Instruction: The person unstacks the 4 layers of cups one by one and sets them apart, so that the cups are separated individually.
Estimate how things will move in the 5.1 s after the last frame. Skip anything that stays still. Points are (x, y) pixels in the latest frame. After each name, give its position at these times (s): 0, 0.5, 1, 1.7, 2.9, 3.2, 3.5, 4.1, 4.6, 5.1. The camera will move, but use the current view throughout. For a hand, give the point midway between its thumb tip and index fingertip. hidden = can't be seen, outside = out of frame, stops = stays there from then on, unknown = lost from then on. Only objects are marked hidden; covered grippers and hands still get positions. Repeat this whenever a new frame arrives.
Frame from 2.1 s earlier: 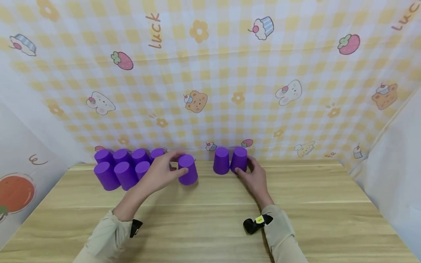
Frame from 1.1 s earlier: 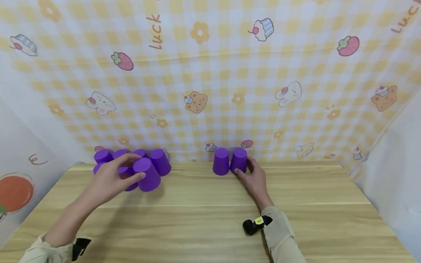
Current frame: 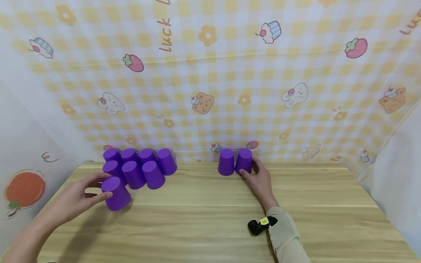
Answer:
left hand: (108, 187) (106, 182) (109, 182) (107, 184) (152, 179) (180, 175) (201, 165) (219, 157) (226, 155) (225, 156)

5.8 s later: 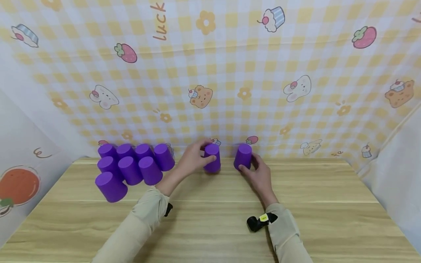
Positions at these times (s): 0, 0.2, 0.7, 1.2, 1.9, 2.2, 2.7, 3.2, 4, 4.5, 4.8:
purple plastic cup: (212, 159) (209, 160) (190, 173) (162, 181) (147, 179) (141, 181) (131, 184) (130, 184) (126, 186) stops
left hand: (212, 151) (208, 153) (189, 164) (160, 174) (143, 173) (137, 176) (128, 179) (124, 178) (121, 178) (118, 182) (116, 183)

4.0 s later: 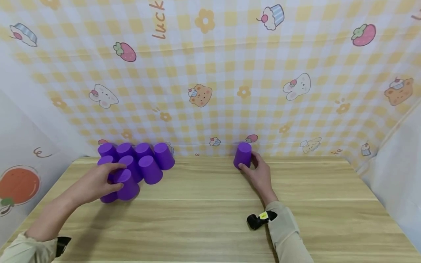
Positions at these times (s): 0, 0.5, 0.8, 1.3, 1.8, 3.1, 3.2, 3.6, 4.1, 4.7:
purple plastic cup: (243, 156) (243, 156) (243, 156) (243, 156) (243, 156) (212, 160) (204, 162) (169, 178) (145, 184) (143, 188)
left hand: (121, 178) (118, 181) (116, 182) (113, 182) (111, 179) (121, 190) (121, 189) (123, 189) (120, 192) (121, 194)

